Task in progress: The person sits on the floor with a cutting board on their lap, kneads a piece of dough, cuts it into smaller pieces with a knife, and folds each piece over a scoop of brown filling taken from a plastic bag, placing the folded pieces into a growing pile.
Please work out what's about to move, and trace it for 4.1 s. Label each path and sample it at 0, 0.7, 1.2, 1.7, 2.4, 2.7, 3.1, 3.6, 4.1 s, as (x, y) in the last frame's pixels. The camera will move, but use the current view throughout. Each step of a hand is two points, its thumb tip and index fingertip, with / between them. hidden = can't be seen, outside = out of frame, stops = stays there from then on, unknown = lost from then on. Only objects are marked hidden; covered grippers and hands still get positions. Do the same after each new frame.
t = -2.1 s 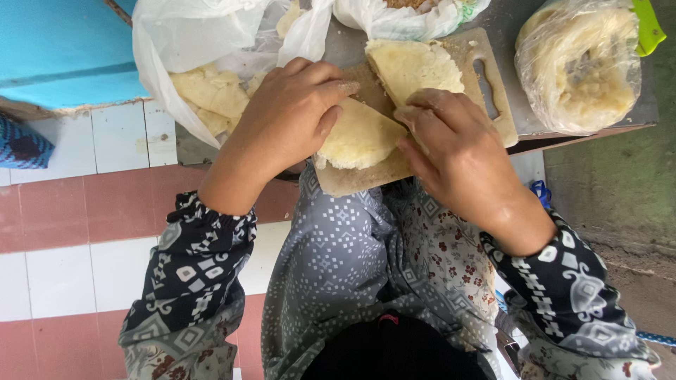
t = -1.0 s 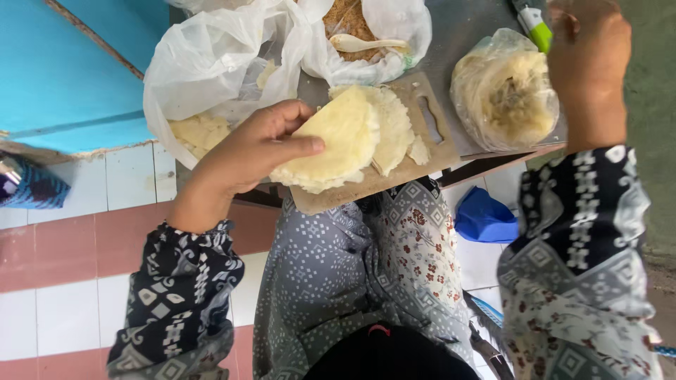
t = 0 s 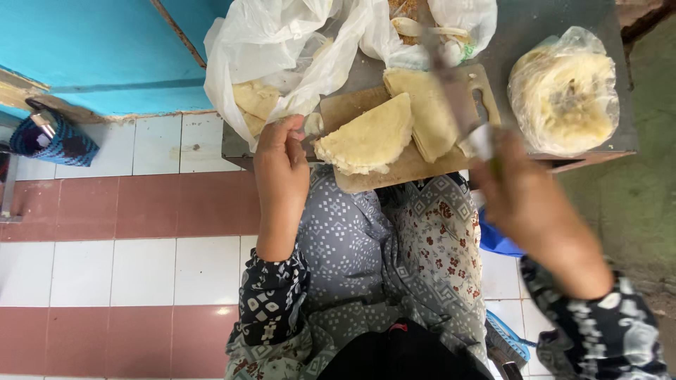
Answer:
green-handled knife: (465, 111) (376, 159) (373, 152) (367, 146) (367, 166) (387, 204) (398, 217) (408, 192) (423, 160)
half-round stack of dough sheets: (369, 137) (369, 137) (369, 137) (369, 137) (369, 137) (369, 137) (363, 149) stops
left hand: (294, 136)/(300, 119) (359, 148)/(348, 127) (308, 131)/(309, 115) (362, 158)/(346, 123) (358, 155)/(342, 120) (356, 153)/(341, 119) (338, 145)/(337, 119) (340, 151)/(326, 133) (337, 146)/(305, 129)
right hand: (486, 156)/(500, 139) (391, 201)/(412, 192) (388, 194)/(409, 190) (379, 181)/(398, 177) (375, 197)/(394, 193) (386, 221)/(406, 219) (411, 259)/(432, 258) (410, 231)/(427, 231) (398, 210)/(425, 207)

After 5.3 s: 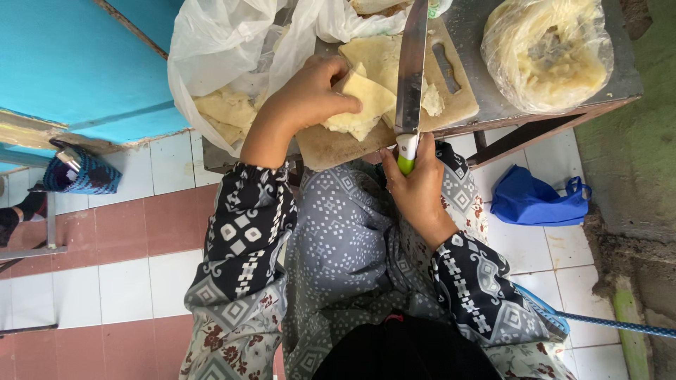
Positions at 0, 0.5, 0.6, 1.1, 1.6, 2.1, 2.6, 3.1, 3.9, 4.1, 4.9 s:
green-handled knife: (411, 84) (442, 80) (467, 93) (525, 134) (477, 107) (353, 111) (357, 114) (356, 99) (606, 74) outside outside
half-round stack of dough sheets: (357, 102) (239, 88) (238, 87) (232, 83) stops
ragged stack of dough sheets: (382, 63) (382, 63) (382, 63) (385, 78) (346, 87) (372, 83) (372, 83) (372, 83) (372, 83) (372, 83) (369, 72)
left hand: (354, 105)/(347, 78) (230, 71)/(207, 47) (260, 54)/(246, 52) (367, 50)/(347, 26) (319, 100)/(298, 66) (289, 107)/(282, 103) (351, 112)/(333, 77) (359, 116)/(339, 81) (372, 128)/(343, 77) (365, 134)/(343, 92) (317, 111)/(314, 80)
right hand: (385, 151)/(408, 131) (400, 151)/(422, 144) (412, 153)/(434, 146) (447, 181)/(467, 180) (438, 161)/(451, 165) (372, 155)/(396, 151) (370, 161)/(393, 156) (377, 151)/(398, 141) (605, 140)/(638, 140) outside (404, 108)/(376, 74)

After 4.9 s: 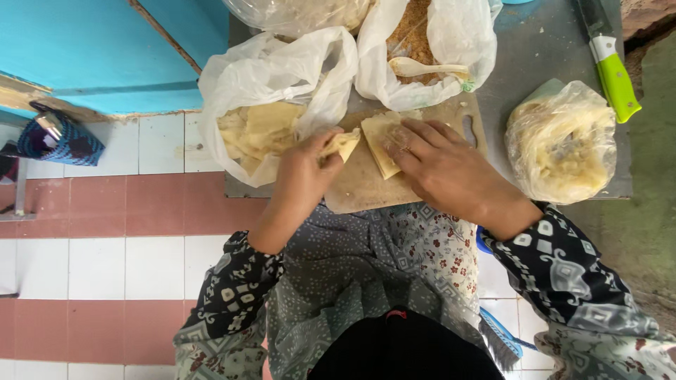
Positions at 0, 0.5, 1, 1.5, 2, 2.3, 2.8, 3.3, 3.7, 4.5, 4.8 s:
ragged stack of dough sheets: (389, 139) (425, 111) (373, 154) (401, 134) (421, 135) (445, 132) (398, 154) (408, 155) (401, 155) (334, 128) (317, 136)
thin square dough wrapper: hidden hidden hidden hidden hidden hidden hidden hidden hidden (459, 123) (406, 146)
left hand: (335, 157)/(336, 128) (295, 139)/(296, 100) (342, 129)/(376, 125) (360, 140)/(387, 142) (342, 151)/(353, 142) (299, 122)/(299, 108) (326, 145)/(336, 117) (395, 141)/(381, 126) (393, 136)/(382, 129) (335, 132)/(329, 104) (292, 121)/(311, 112)
right hand: (413, 173)/(394, 142) (437, 113)/(435, 107) (399, 133)/(394, 115) (414, 131)/(413, 116) (438, 122)/(435, 113) (457, 120)/(453, 109) (408, 148)/(414, 130) (432, 154)/(427, 151) (415, 172)/(414, 158) (466, 144)/(462, 140) (400, 167)/(402, 150)

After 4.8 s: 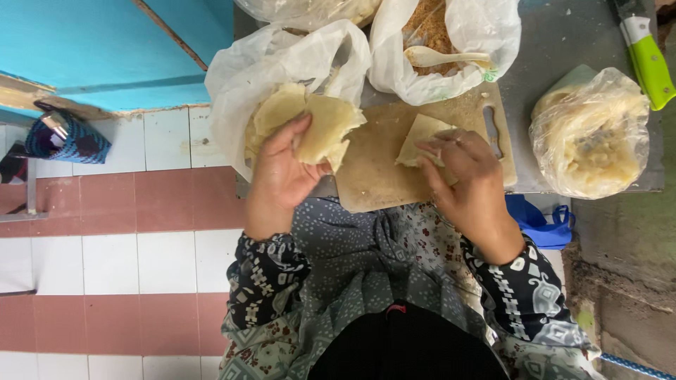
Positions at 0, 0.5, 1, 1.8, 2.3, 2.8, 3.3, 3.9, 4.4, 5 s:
ragged stack of dough sheets: (327, 131) (364, 146) (329, 130) (288, 108) stops
thin square dough wrapper: (425, 140) (436, 135) (436, 135) (433, 131) (421, 160) (406, 179) (378, 158) (404, 148) (389, 135) (413, 176)
small folded dough piece: hidden hidden hidden hidden hidden hidden (446, 144) (511, 131) (481, 102) (475, 123)
left hand: (302, 116)/(321, 106) (345, 138)/(354, 116) (327, 143)/(334, 129) (367, 133)/(366, 136) (393, 156)/(418, 156) (402, 171)/(404, 170) (353, 158)/(358, 154) (386, 175)/(382, 145) (380, 140)/(373, 127) (401, 166)/(402, 147)
right hand: (417, 162)/(419, 144) (373, 166)/(378, 136) (364, 151)/(351, 128) (443, 150)/(443, 144) (429, 184)/(431, 162) (418, 190)/(422, 167) (473, 141)/(473, 141) (525, 132)/(528, 127) (467, 128)/(470, 112) (442, 163)/(436, 150)

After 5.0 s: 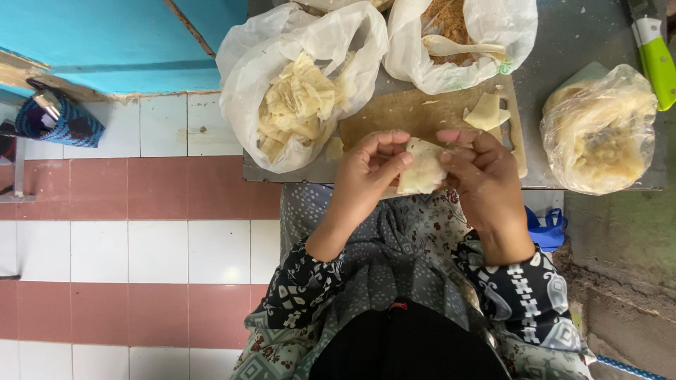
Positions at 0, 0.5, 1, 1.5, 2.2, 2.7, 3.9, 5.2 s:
thin square dough wrapper: (423, 167) (375, 164) (425, 164) (398, 174) (398, 174) (427, 165) stops
left hand: (409, 158)/(410, 139) (350, 140)/(372, 133) (412, 152)/(411, 117) (326, 147)/(329, 125) (381, 170)/(375, 162) (407, 174)/(417, 162) (406, 206)/(410, 177) (416, 214)/(419, 169)
right hand: (450, 156)/(445, 143) (403, 159)/(398, 147) (453, 161)/(454, 143) (419, 164)/(426, 158) (394, 178)/(391, 152) (433, 177)/(432, 165) (625, 183)/(587, 163) (468, 157)/(426, 122)

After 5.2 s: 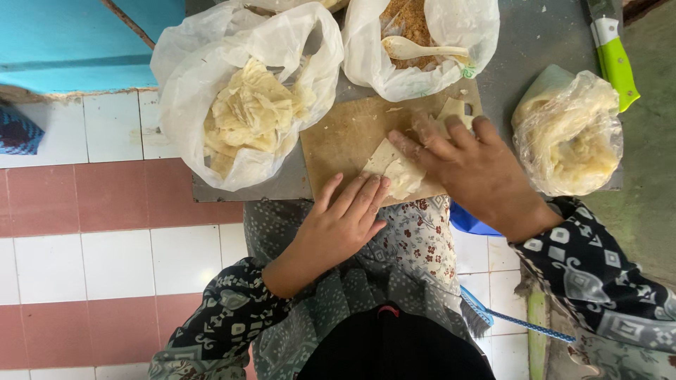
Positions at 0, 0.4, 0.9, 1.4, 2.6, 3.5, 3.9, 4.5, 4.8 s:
white plastic spoon: (418, 50) (418, 50) (410, 53) (411, 35) (444, 54) (415, 180) (426, 154) (413, 36) (413, 36)
left hand: (383, 224)/(384, 180) (389, 227)/(380, 180) (382, 184)/(354, 169) (376, 179)/(363, 161) (367, 184)/(364, 163) (370, 179)/(359, 149) (373, 176)/(365, 147) (380, 181)/(377, 172) (383, 183)/(379, 173)
right hand: (433, 164)/(388, 131) (441, 113)/(435, 77) (440, 60)/(441, 56) (433, 48)/(436, 42) (478, 59)/(471, 52) (437, 197)/(426, 178) (457, 154)/(450, 145) (419, 160)/(429, 156) (412, 172)/(417, 164)

